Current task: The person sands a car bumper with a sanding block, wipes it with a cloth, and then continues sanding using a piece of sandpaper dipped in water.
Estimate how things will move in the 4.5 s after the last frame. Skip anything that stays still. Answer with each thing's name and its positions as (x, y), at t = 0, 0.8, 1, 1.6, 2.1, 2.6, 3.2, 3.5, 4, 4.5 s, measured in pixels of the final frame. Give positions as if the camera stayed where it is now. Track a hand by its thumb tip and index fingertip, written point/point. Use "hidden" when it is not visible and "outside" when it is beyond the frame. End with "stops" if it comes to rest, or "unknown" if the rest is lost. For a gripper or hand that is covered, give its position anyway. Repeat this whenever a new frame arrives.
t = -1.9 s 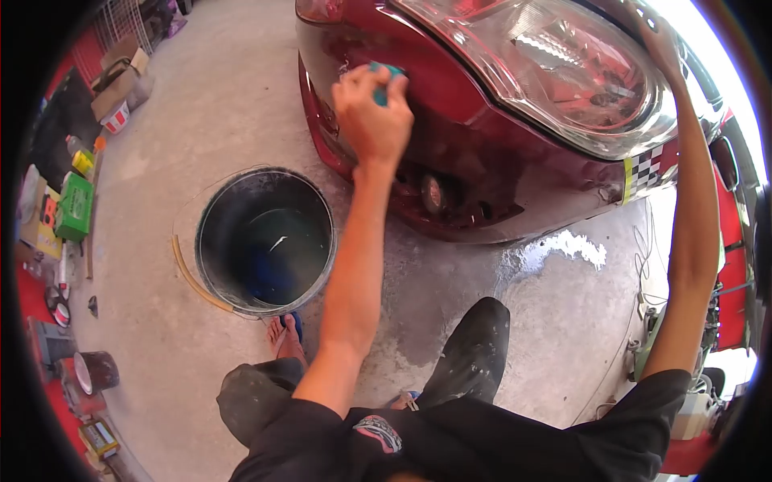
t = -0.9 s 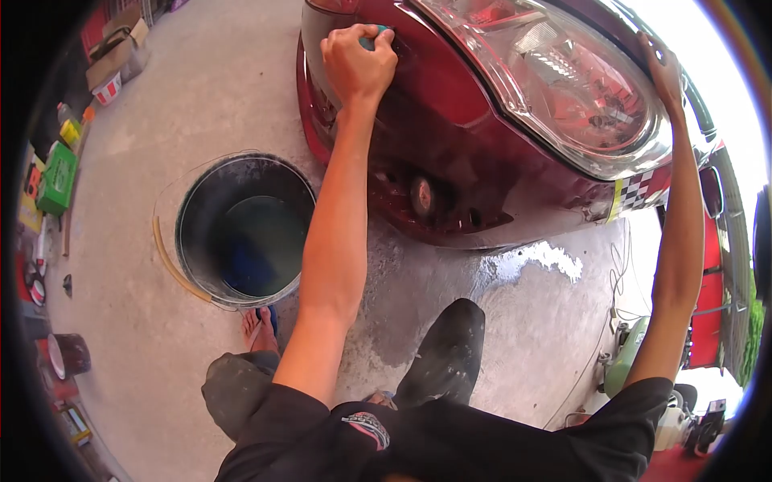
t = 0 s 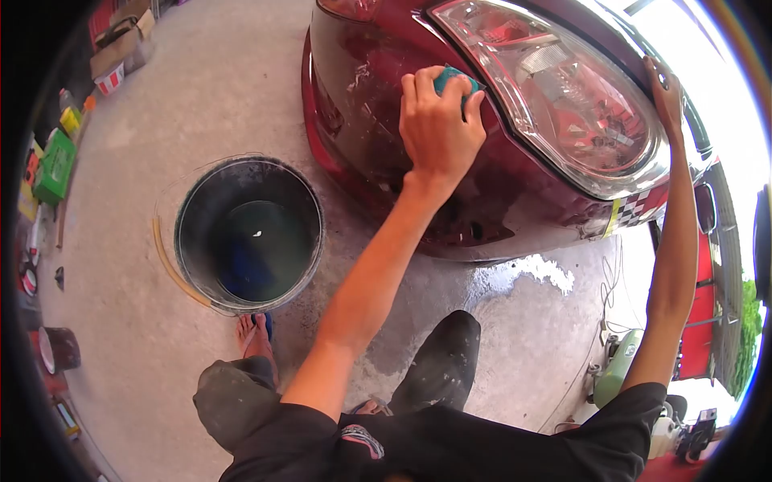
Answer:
teal sanding block: (457, 88) (443, 107) (400, 64) (416, 77) (384, 54) (413, 94) (396, 47) (404, 31) (440, 62) (400, 21)
left hand: (475, 91)/(461, 82) (461, 113)/(451, 106) (411, 64)/(398, 61) (428, 77)/(415, 71) (395, 52)/(384, 51) (427, 93)/(414, 88) (409, 46)/(397, 43) (418, 32)/(406, 28) (456, 61)/(444, 54) (415, 23)/(401, 18)

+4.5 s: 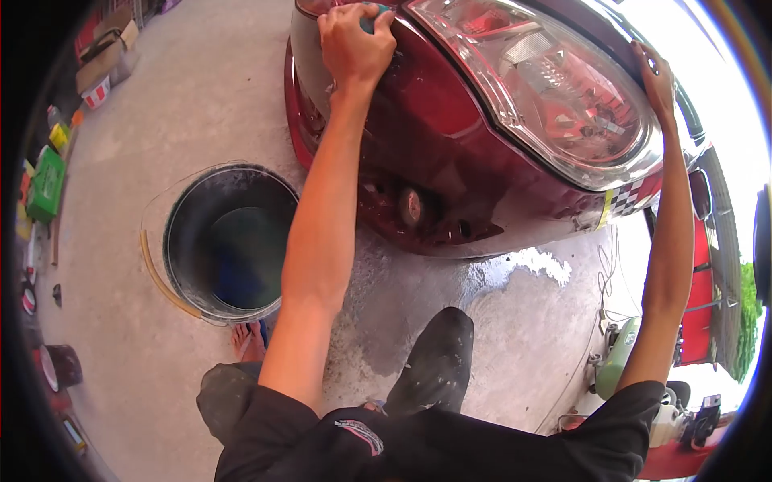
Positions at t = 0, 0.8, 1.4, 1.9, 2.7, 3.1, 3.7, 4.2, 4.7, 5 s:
teal sanding block: (374, 18) (411, 51) (379, 27) (424, 61) (382, 21) (379, 26) (410, 46) (374, 14) (407, 74) (379, 58)
left hand: (389, 19)/(375, 14) (427, 53)/(412, 45) (392, 24)/(378, 21) (445, 66)/(430, 57) (400, 20)/(387, 16) (393, 24)/(379, 20) (427, 47)/(412, 41) (392, 24)/(377, 17) (420, 72)/(407, 68) (392, 54)/(377, 53)

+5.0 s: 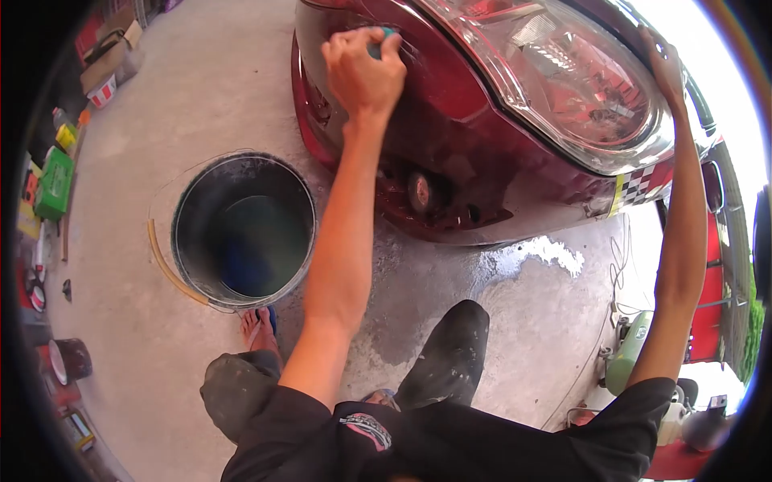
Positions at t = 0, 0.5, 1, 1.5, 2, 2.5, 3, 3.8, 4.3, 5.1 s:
teal sanding block: (381, 42) (467, 128) (456, 92) (473, 114) (459, 87) (467, 100) (454, 83) (415, 60) (470, 131) (471, 139)
left hand: (394, 38)/(379, 37) (484, 132)/(472, 122) (474, 96)/(460, 85) (492, 120)/(483, 107) (478, 92)/(465, 81) (485, 105)/(474, 96) (471, 85)/(457, 77) (436, 66)/(419, 52) (492, 139)/(478, 131) (487, 140)/(474, 131)

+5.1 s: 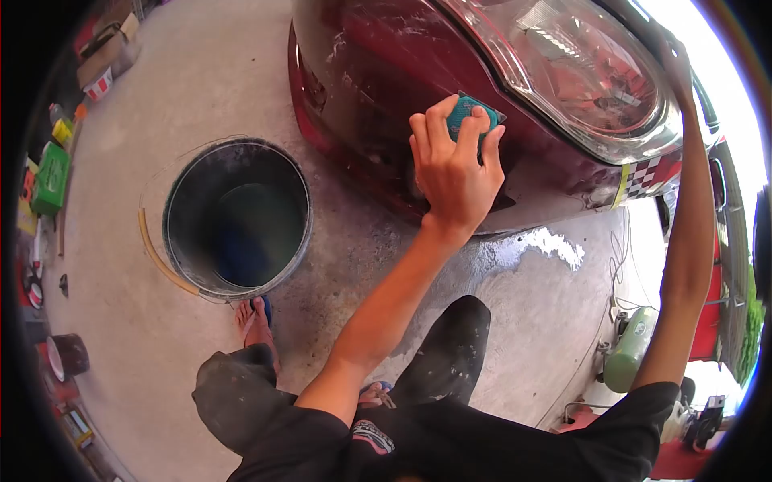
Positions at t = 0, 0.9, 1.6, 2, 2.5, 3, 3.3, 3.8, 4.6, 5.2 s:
teal sanding block: (473, 120) (419, 76) (432, 91) (401, 67) (424, 102) (404, 89) (398, 95) (379, 87) (355, 84) (373, 78)
left hand: (489, 122)/(476, 112) (437, 74)/(421, 72) (450, 91)/(435, 82) (418, 63)/(401, 56) (447, 98)/(427, 95) (424, 83)/(405, 86) (419, 87)/(401, 89) (396, 74)/(379, 78) (365, 68)/(350, 76) (389, 67)/(369, 71)
right hand: (661, 34)/(664, 27) (656, 28)/(658, 22) (662, 36)/(666, 30) (662, 34)/(666, 28) (655, 25)/(656, 20) (653, 23)/(656, 20) (653, 25)/(656, 20) (653, 24)/(655, 20) (651, 19)/(650, 12) (653, 24)/(655, 19)

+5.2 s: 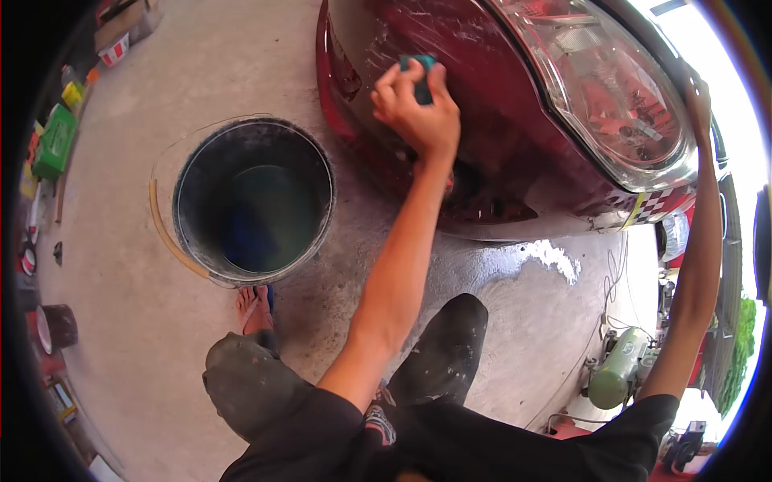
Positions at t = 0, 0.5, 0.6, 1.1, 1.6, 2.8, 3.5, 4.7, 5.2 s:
teal sanding block: (421, 76) (441, 96) (425, 72) (398, 41) (401, 54) (420, 74) (387, 52) (407, 44) (414, 55)
left hand: (439, 68)/(418, 68) (464, 90)/(445, 88) (443, 62)/(423, 61) (412, 34)/(398, 36) (418, 48)/(401, 47) (441, 70)/(421, 69) (402, 45)/(386, 46) (425, 40)/(412, 38) (432, 49)/(414, 49)

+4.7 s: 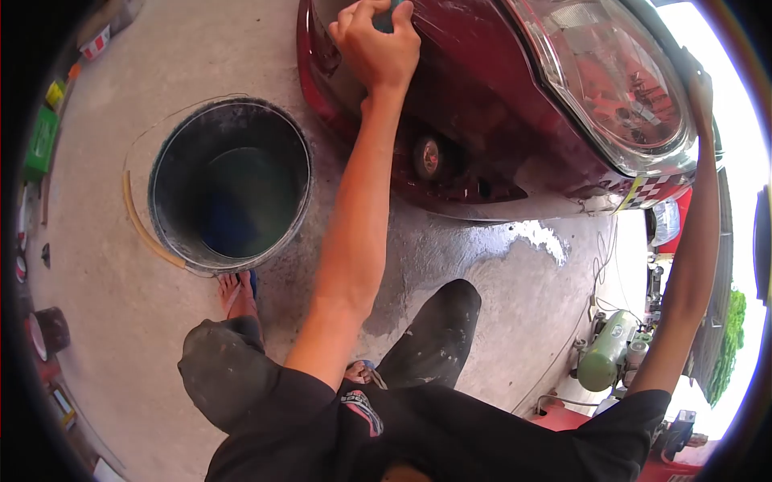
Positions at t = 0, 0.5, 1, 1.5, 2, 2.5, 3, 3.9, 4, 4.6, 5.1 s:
teal sanding block: (387, 14) (394, 25) (445, 91) (422, 69) (361, 26) (382, 52) (332, 91) (185, 114) (184, 124) (173, 99) (178, 101)
left hand: (407, 10)/(393, 8) (414, 19)/(395, 19) (468, 86)/(450, 84) (435, 58)/(417, 60) (375, 15)/(360, 22) (397, 42)/(381, 46) (330, 64)/(325, 65) (200, 107)/(189, 108) (195, 118)/(181, 113) (182, 93)/(178, 94) (190, 95)/(184, 91)
right hand: (687, 58)/(683, 47) (688, 57)/(684, 45) (689, 59)/(688, 50) (687, 57)/(683, 44) (688, 58)/(684, 44) (690, 58)/(690, 53) (680, 49)/(683, 41) (269, 66)/outside (169, 184)/(176, 155) (214, 213)/(227, 206) (200, 226)/(211, 224)

